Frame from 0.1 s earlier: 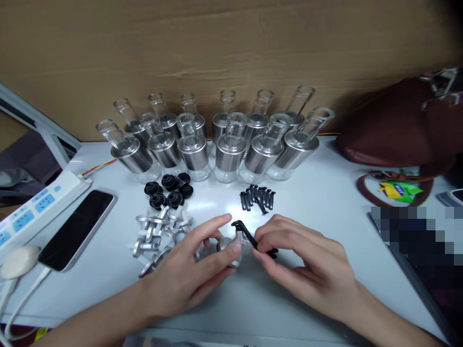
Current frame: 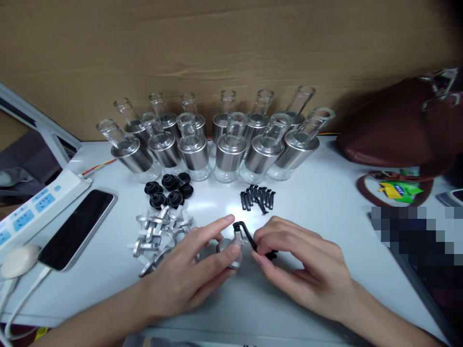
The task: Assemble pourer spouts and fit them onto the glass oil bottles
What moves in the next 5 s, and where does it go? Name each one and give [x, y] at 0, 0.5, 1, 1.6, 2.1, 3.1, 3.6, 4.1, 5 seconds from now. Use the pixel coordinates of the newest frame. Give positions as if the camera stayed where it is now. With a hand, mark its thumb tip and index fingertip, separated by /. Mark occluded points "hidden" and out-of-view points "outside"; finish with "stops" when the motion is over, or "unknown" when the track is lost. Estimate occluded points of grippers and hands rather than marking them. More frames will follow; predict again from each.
silver pourer spout with black stopper: [233, 251] [231, 253] [233, 253] [232, 253] [233, 254] [239, 273] [261, 250] [263, 247] [292, 266]
black flip lever: [245, 233] [241, 239] [245, 232] [243, 235] [245, 236] [250, 261] [265, 227] [259, 217] [304, 263]
left hand: [222, 264]/[235, 250] [225, 267]/[236, 250] [225, 268]/[237, 254] [225, 268]/[238, 252] [227, 268]/[237, 253] [233, 276]/[256, 243] [228, 276]/[244, 283] [220, 284]/[236, 305] [194, 193]/[186, 157]
right hand: [259, 250]/[261, 261] [260, 257]/[256, 270] [263, 248]/[263, 260] [262, 251]/[262, 263] [257, 257]/[258, 268] [255, 271]/[237, 281] [272, 229]/[252, 241] [270, 223]/[246, 212] [283, 238]/[265, 252]

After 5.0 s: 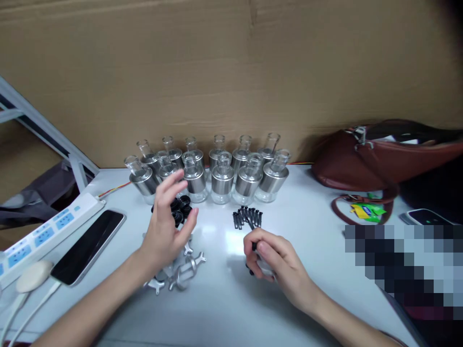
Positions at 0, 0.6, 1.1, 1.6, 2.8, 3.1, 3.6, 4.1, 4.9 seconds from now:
silver pourer spout with black stopper: [263, 264] [278, 226] [260, 196] [232, 194] [231, 213] [238, 228] [219, 215] [218, 146] [188, 152]
black flip lever: [255, 247] [286, 206] [277, 179] [240, 183] [231, 204] [238, 220] [219, 208] [234, 132] [185, 142]
glass oil bottle with steel sleeve: [195, 180] [195, 185] [216, 239] [215, 222] [220, 231] [224, 246] [213, 231] [195, 175] [192, 178]
left hand: [194, 209]/[189, 184] [193, 170]/[174, 150] [222, 215]/[205, 192] [223, 220]/[221, 184] [225, 232]/[229, 215] [228, 241]/[234, 236] [193, 200]/[204, 193] [190, 205]/[202, 209] [196, 210]/[205, 214]
right hand: [255, 241]/[247, 257] [279, 235]/[280, 221] [247, 221]/[254, 187] [215, 219]/[206, 195] [232, 228]/[211, 221] [231, 250]/[216, 235] [221, 233]/[204, 227] [209, 165]/[188, 160] [198, 173]/[183, 170]

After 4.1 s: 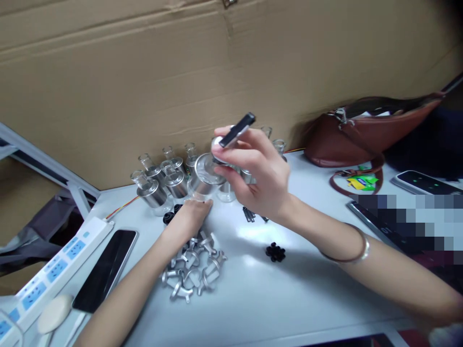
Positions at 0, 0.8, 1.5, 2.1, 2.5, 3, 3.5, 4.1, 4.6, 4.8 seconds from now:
silver pourer spout with black stopper: [223, 146] [192, 158] stops
black flip lever: [237, 130] [188, 149] stops
glass oil bottle with steel sleeve: [206, 176] [199, 183] stops
silver pourer spout body: hidden hidden [218, 264] [245, 239] [240, 244] [242, 249] [248, 254] [248, 255] [244, 247] [245, 247]
small black nozzle tip: hidden hidden hidden hidden hidden [270, 243] [258, 234] [257, 256] [257, 256] [260, 268]
left hand: [201, 209]/[213, 211] [208, 213]/[217, 215] [217, 218]/[227, 219] [235, 261]/[247, 247] [236, 255]/[244, 249] [238, 259]/[245, 253] [243, 267]/[249, 258] [239, 267]/[249, 258] [239, 258]/[244, 251] [237, 260]/[244, 252]
right hand: [223, 162]/[204, 161] [207, 175]/[192, 175] [224, 266]/[212, 260] [248, 238]/[244, 233] [255, 229]/[248, 233] [268, 238]/[270, 247] [257, 232]/[259, 237] [252, 240]/[256, 241] [269, 298]/[267, 286] [261, 282]/[266, 282]

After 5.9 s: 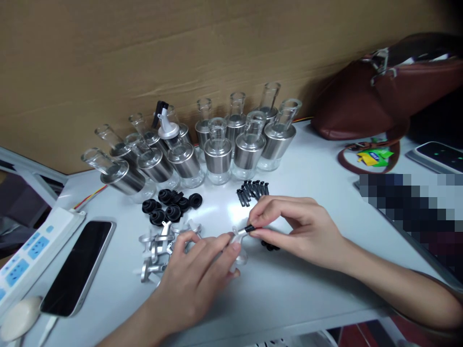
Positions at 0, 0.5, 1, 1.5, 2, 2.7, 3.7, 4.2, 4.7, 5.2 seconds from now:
silver pourer spout body: [238, 245] [241, 248] [245, 258] [241, 242] [240, 228] [243, 223] [237, 217] [235, 228] [236, 235] [234, 245]
small black nozzle tip: [250, 228] [255, 236] [253, 241] hidden hidden hidden hidden hidden hidden hidden
black ribbed stopper: [195, 200] [195, 200] [195, 200] [195, 200] [195, 200] [194, 202] [218, 214] [219, 230] [221, 239] [221, 246]
left hand: [230, 263]/[236, 248] [229, 266]/[239, 251] [237, 276]/[244, 257] [196, 230]/[196, 212] [187, 214]/[181, 207] [192, 215]/[194, 202] [182, 258]/[218, 227] [212, 251]/[218, 223] [211, 245]/[211, 237] [214, 256]/[213, 256]
right hand: [250, 232]/[262, 237] [254, 236]/[244, 229] [256, 242]/[240, 245] [246, 232]/[243, 233] [246, 219]/[244, 221] [250, 213]/[248, 215] [251, 226]/[248, 223] [250, 233]/[245, 238] [247, 235]/[238, 233] [244, 250]/[236, 243]

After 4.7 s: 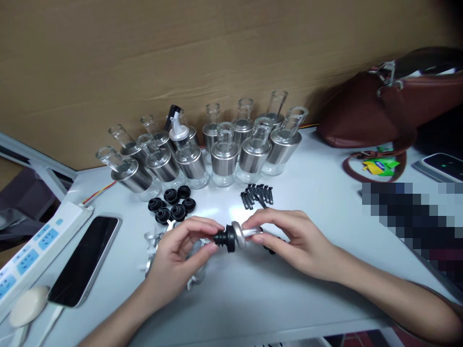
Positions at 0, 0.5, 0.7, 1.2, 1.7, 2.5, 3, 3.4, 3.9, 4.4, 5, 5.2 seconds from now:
silver pourer spout body: [240, 235] [239, 245] [238, 248] [235, 270] [239, 275] [246, 288] [247, 289] [242, 265] [237, 255] [236, 256] [243, 243] [240, 245]
small black nozzle tip: hidden hidden hidden hidden [247, 302] [262, 330] [268, 332] [257, 278] [248, 257] [240, 242] [244, 219] [237, 222]
black ribbed stopper: [226, 238] [226, 245] [227, 249] [231, 263] [235, 260] [240, 271] [241, 270] hidden hidden hidden [236, 260] [237, 262]
left hand: [216, 244]/[216, 236] [219, 255]/[218, 254] [220, 260]/[222, 259] [240, 299]/[240, 241] [241, 281]/[242, 250] [250, 294]/[233, 262] [251, 302]/[234, 273] [241, 265]/[225, 288] [236, 254]/[215, 281] [231, 254]/[225, 285] [234, 269]/[236, 243] [235, 268]/[236, 247]
right hand: [251, 236]/[243, 234] [248, 251]/[240, 243] [244, 253]/[238, 247] [236, 272]/[237, 289] [242, 286]/[234, 249] [254, 307]/[245, 272] [255, 303]/[251, 280] [242, 259]/[253, 275] [236, 246]/[247, 266] [235, 243]/[247, 270] [239, 231]/[251, 281] [239, 233]/[246, 265]

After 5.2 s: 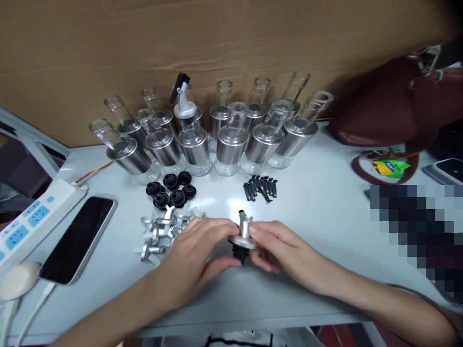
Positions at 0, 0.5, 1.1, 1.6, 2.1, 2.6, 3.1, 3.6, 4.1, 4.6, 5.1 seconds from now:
silver pourer spout body: [243, 235] [234, 229] [236, 228] [232, 226] [246, 242] [249, 248] [252, 253] [253, 253] [252, 255] [255, 270] [255, 265]
small black nozzle tip: [242, 212] [225, 215] [226, 210] [230, 210] [241, 217] [247, 229] [252, 230] [253, 230] [251, 230] [251, 237] [253, 235]
black ribbed stopper: [241, 253] [236, 243] [235, 245] [237, 251] [240, 258] [242, 264] [244, 269] [243, 270] [242, 272] [243, 288] [243, 281]
black flip lever: [265, 195] [265, 195] [265, 194] [265, 193] [256, 232] [252, 225] [264, 236] [258, 229] [261, 234] [266, 246] [267, 247]
left hand: [237, 259]/[240, 237] [236, 255]/[237, 231] [234, 250]/[242, 230] [220, 241]/[240, 232] [240, 267]/[252, 248] [230, 266]/[256, 260] [242, 273]/[255, 258] [241, 273]/[253, 257] [243, 276]/[251, 258] [250, 297]/[252, 265] [250, 292]/[251, 261]
right hand: [244, 223]/[247, 255] [243, 251]/[236, 233] [266, 206]/[259, 205] [270, 200]/[273, 203] [262, 223]/[256, 226] [255, 218]/[248, 222] [253, 230]/[258, 227] [254, 225]/[249, 228] [256, 225]/[255, 225] [276, 258]/[240, 245] [271, 258]/[244, 249]

